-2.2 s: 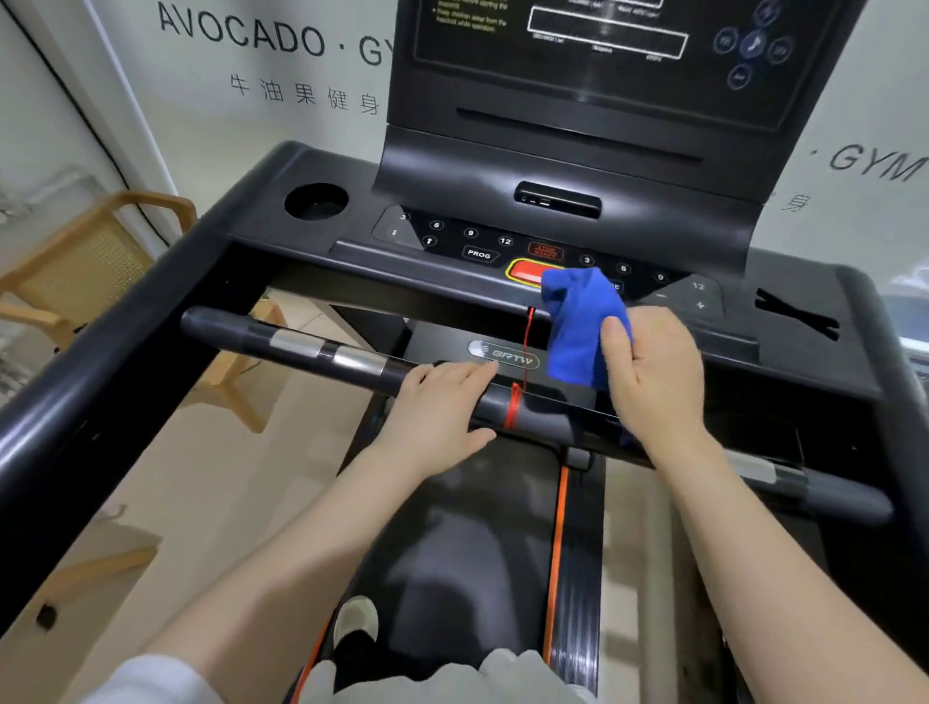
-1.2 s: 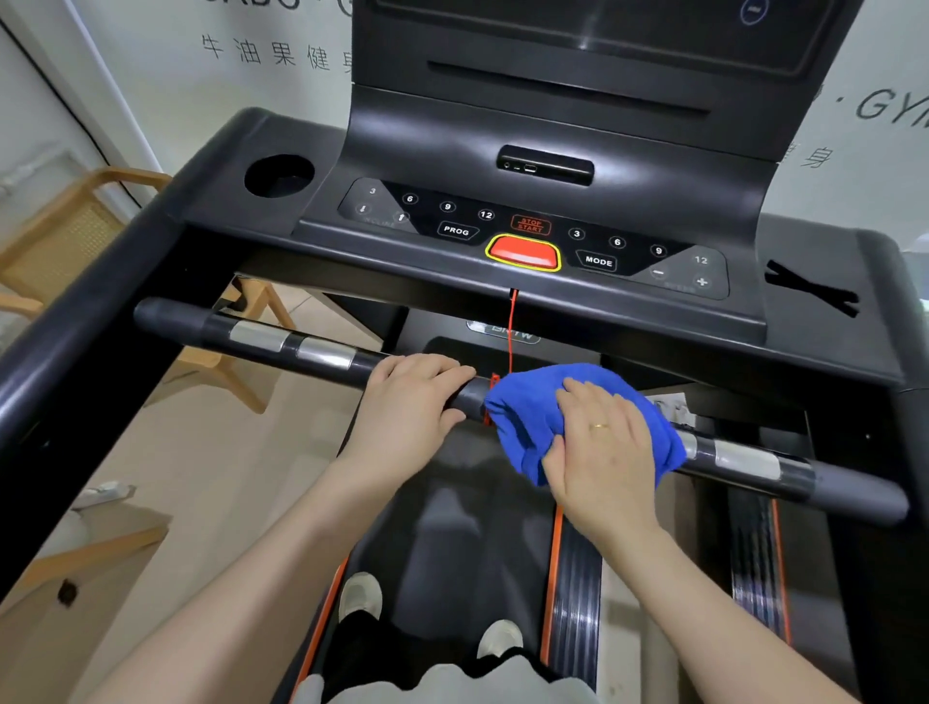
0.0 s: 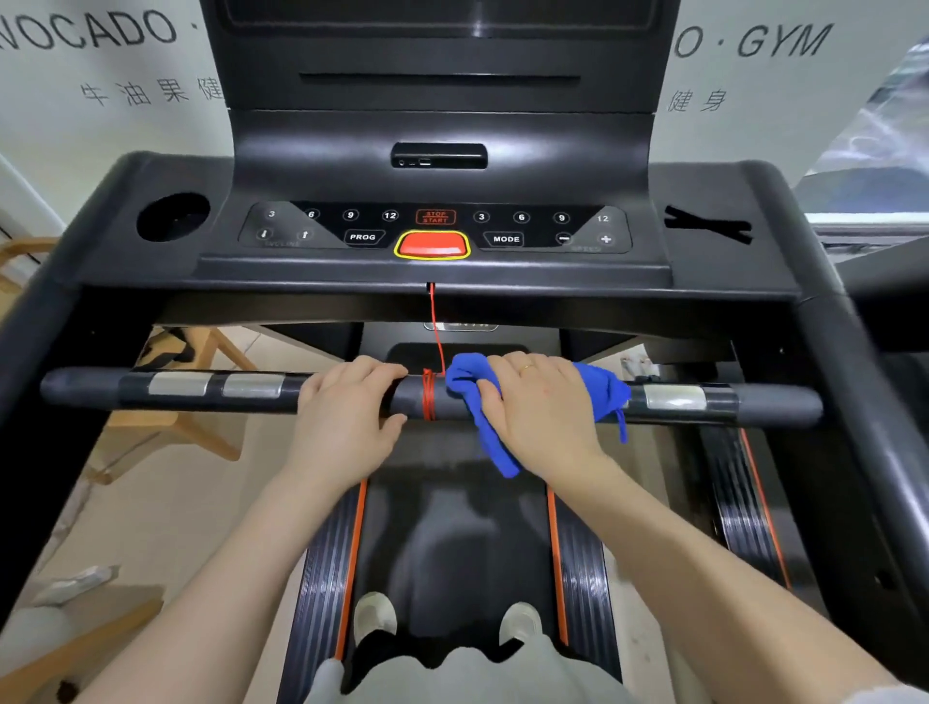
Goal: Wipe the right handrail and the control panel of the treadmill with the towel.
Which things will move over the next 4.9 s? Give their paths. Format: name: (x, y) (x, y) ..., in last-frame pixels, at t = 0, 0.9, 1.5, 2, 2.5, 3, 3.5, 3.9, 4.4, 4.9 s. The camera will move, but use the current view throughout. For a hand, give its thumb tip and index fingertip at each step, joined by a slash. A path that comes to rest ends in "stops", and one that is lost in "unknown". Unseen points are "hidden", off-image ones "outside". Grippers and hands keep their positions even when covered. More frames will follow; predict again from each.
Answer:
bright blue cleaning towel: (530, 399) (662, 402) (581, 392) (542, 388) (529, 395) (756, 389) (721, 383) (749, 306) (714, 255) (709, 242)
left hand: (408, 411)/(402, 367) (545, 420)/(520, 379) (492, 415)/(488, 358) (414, 420)/(413, 366) (417, 415)/(410, 361) (523, 417)/(502, 354) (552, 422)/(524, 377) (621, 338)/(584, 284) (575, 322)/(578, 249) (584, 310)/(589, 245)
right hand: (491, 377)/(506, 388) (637, 370)/(650, 394) (549, 361)/(559, 392) (523, 359)/(533, 382) (485, 364)/(496, 385) (749, 341)/(750, 373) (689, 331)/(700, 368) (816, 258)/(776, 285) (656, 269)/(672, 225) (657, 245)/(671, 212)

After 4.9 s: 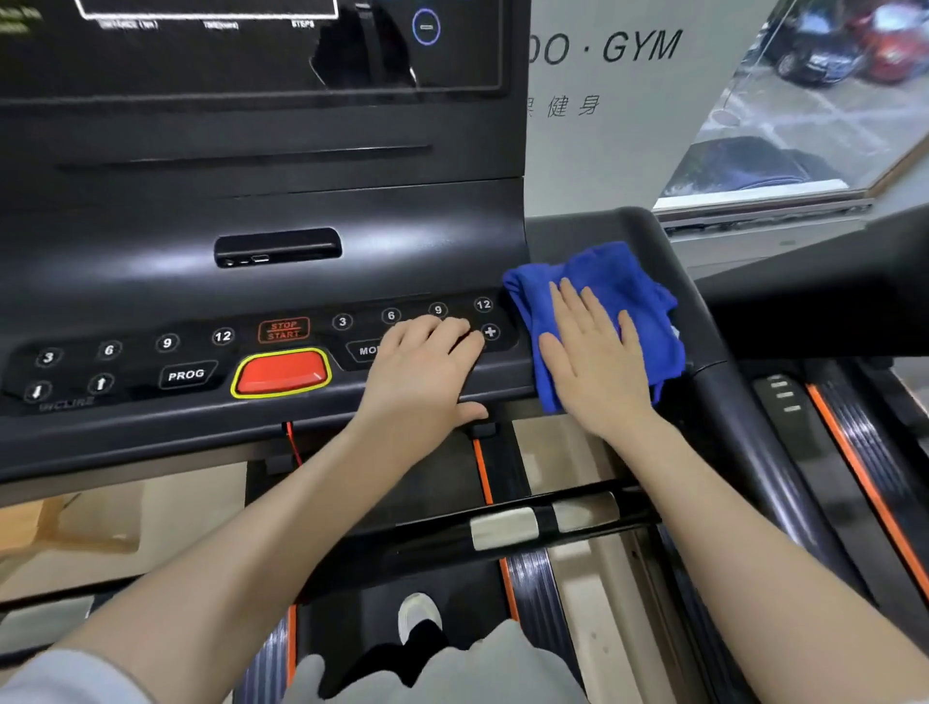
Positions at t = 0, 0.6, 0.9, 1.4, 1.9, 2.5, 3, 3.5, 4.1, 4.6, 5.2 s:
bright blue cleaning towel: (598, 322) (589, 270) (604, 309) (584, 227) (674, 303) (651, 333) (658, 264) (654, 270) (713, 370) (751, 446) (693, 405)
left hand: (479, 414)/(474, 336) (472, 433)/(460, 360) (513, 372)/(472, 322) (556, 360)/(500, 297) (554, 368)/(533, 263) (555, 360)/(540, 267) (570, 388)/(549, 329) (600, 403)/(563, 333) (613, 381)/(594, 294) (666, 506)/(641, 449) (636, 512)/(629, 455)
right hand: (546, 332)/(557, 285) (534, 267)/(546, 226) (552, 329)/(556, 276) (528, 228)/(531, 198) (635, 316)/(627, 277) (597, 359)/(598, 323) (645, 265)/(654, 238) (659, 267)/(658, 223) (679, 397)/(655, 354) (712, 470)/(686, 427) (629, 433)/(675, 455)

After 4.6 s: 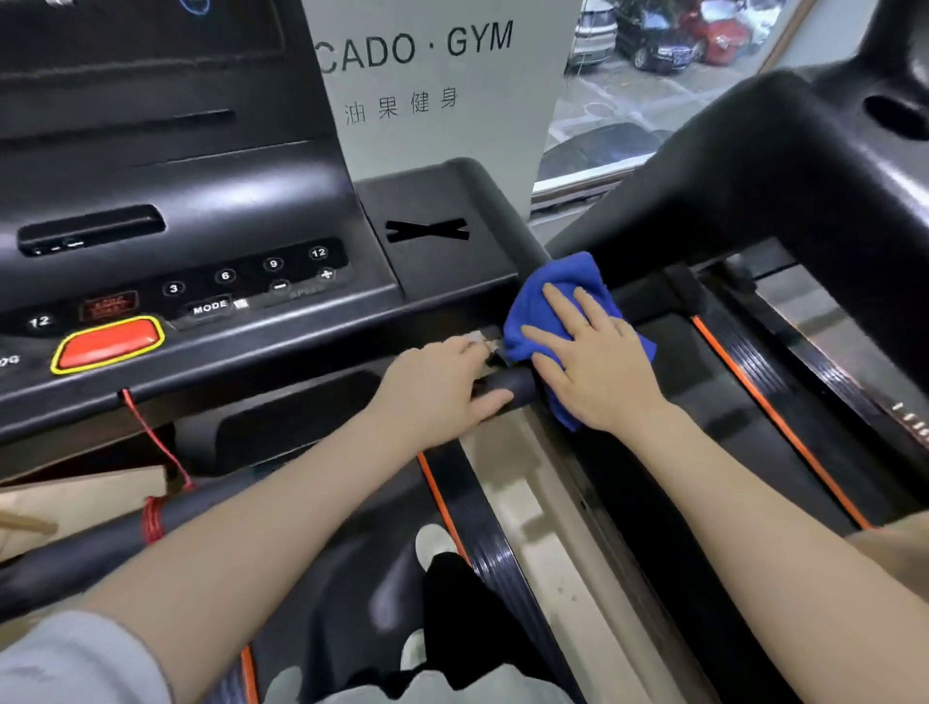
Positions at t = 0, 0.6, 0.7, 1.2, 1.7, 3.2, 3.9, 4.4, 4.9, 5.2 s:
bright blue cleaning towel: (569, 327) (523, 307) (526, 309) (555, 312) (625, 413) (596, 391) (641, 452) (697, 527) (780, 663) (782, 643)
left hand: (506, 391)/(484, 353) (490, 408)/(479, 362) (490, 407)/(479, 359) (495, 412)/(485, 371) (491, 411)/(483, 367) (486, 410)/(475, 364) (650, 452)/(615, 384) (662, 458)/(616, 389) (686, 479)/(610, 396) (758, 572)/(699, 480)
right hand: (536, 350)/(525, 329) (477, 345)/(522, 356) (480, 346)/(518, 361) (519, 302)/(521, 257) (598, 414)/(614, 358) (578, 410)/(621, 323) (623, 454)/(662, 373) (659, 528)/(693, 419) (755, 681)/(794, 558) (752, 651)/(776, 534)

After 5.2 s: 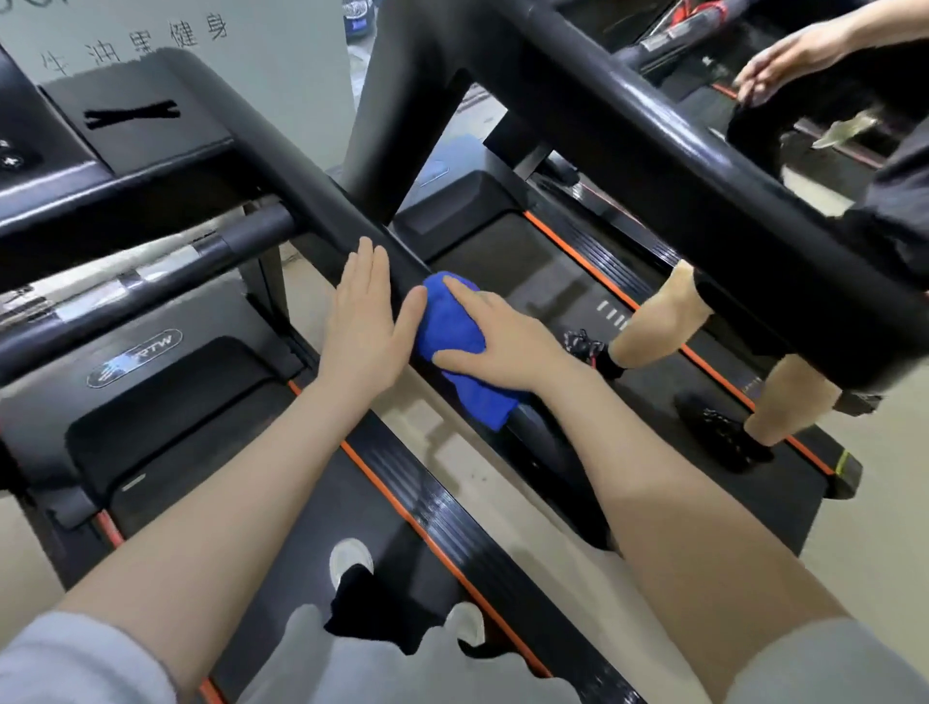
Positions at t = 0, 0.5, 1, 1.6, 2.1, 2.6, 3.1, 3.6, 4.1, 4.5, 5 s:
bright blue cleaning towel: (464, 345) (576, 450) (634, 478) (551, 440) (446, 334) (329, 219) (348, 257) (398, 290) (344, 240) (494, 339) (611, 447)
left hand: (414, 288)/(374, 243) (503, 382)/(464, 327) (543, 414)/(470, 323) (480, 389)/(461, 341) (332, 331)/(358, 282) (210, 263)/(215, 201) (202, 295)/(217, 243) (200, 273)/(214, 224) (301, 299)/(293, 250) (451, 367)/(399, 312) (486, 350)/(384, 319)
right hand: (439, 353)/(451, 275) (540, 445)/(546, 355) (615, 464)/(603, 455) (547, 420)/(547, 358) (422, 356)/(429, 287) (305, 242)/(276, 193) (351, 310)/(342, 301) (404, 349)/(361, 315) (322, 244)/(344, 181) (476, 330)/(472, 330) (587, 447)/(576, 415)

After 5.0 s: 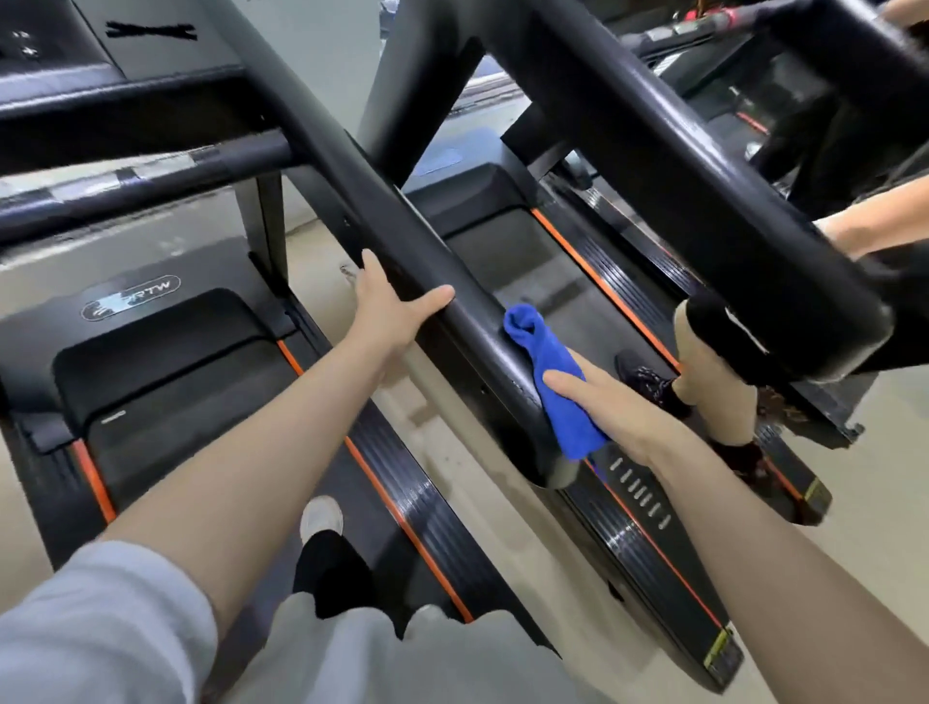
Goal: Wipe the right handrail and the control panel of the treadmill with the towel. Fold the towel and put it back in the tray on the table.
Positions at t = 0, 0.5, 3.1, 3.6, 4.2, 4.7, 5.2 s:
bright blue cleaning towel: (555, 380) (507, 375) hidden hidden (607, 433) (327, 530) outside
left hand: (453, 282)/(363, 248) (456, 281)/(409, 268) (231, 164)/(235, 130) (302, 232)/(324, 177) (473, 431)/(476, 370) (301, 503)/(325, 537) outside
right hand: (533, 380)/(526, 346) (471, 425)/(471, 387) unknown

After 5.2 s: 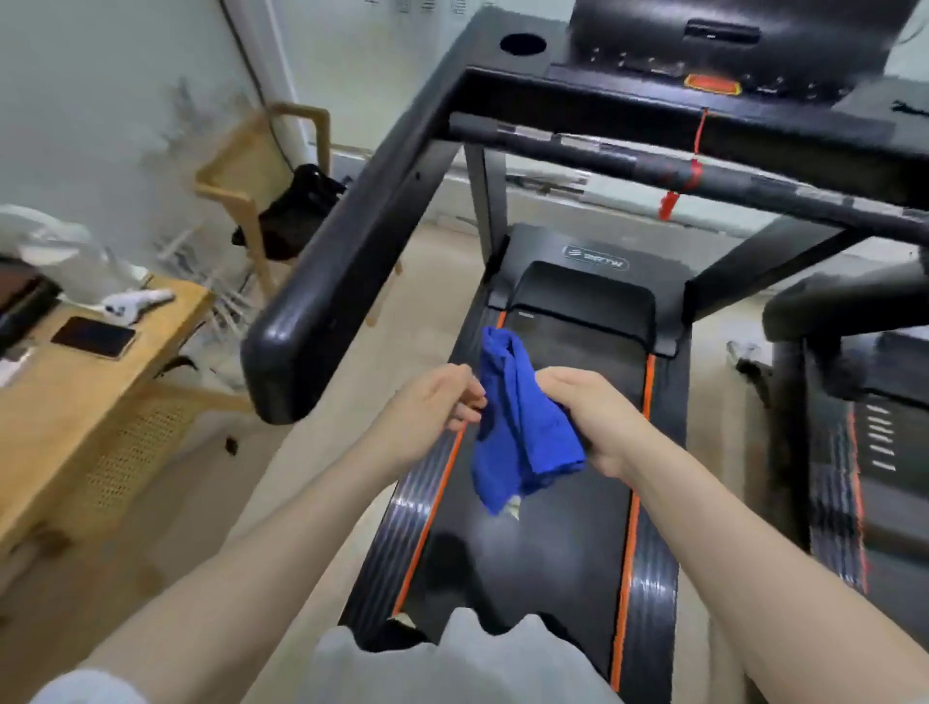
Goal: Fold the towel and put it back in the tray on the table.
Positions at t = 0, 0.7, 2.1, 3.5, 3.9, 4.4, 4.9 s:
bright blue cleaning towel: (518, 424) (212, 464) (15, 431) outside outside outside outside
left hand: (463, 374)/(482, 401) (126, 461)/(117, 485) outside outside outside outside outside
right hand: (524, 387)/(526, 398) (263, 398)/(269, 416) (37, 365)/(26, 372) outside outside outside/(15, 481) outside

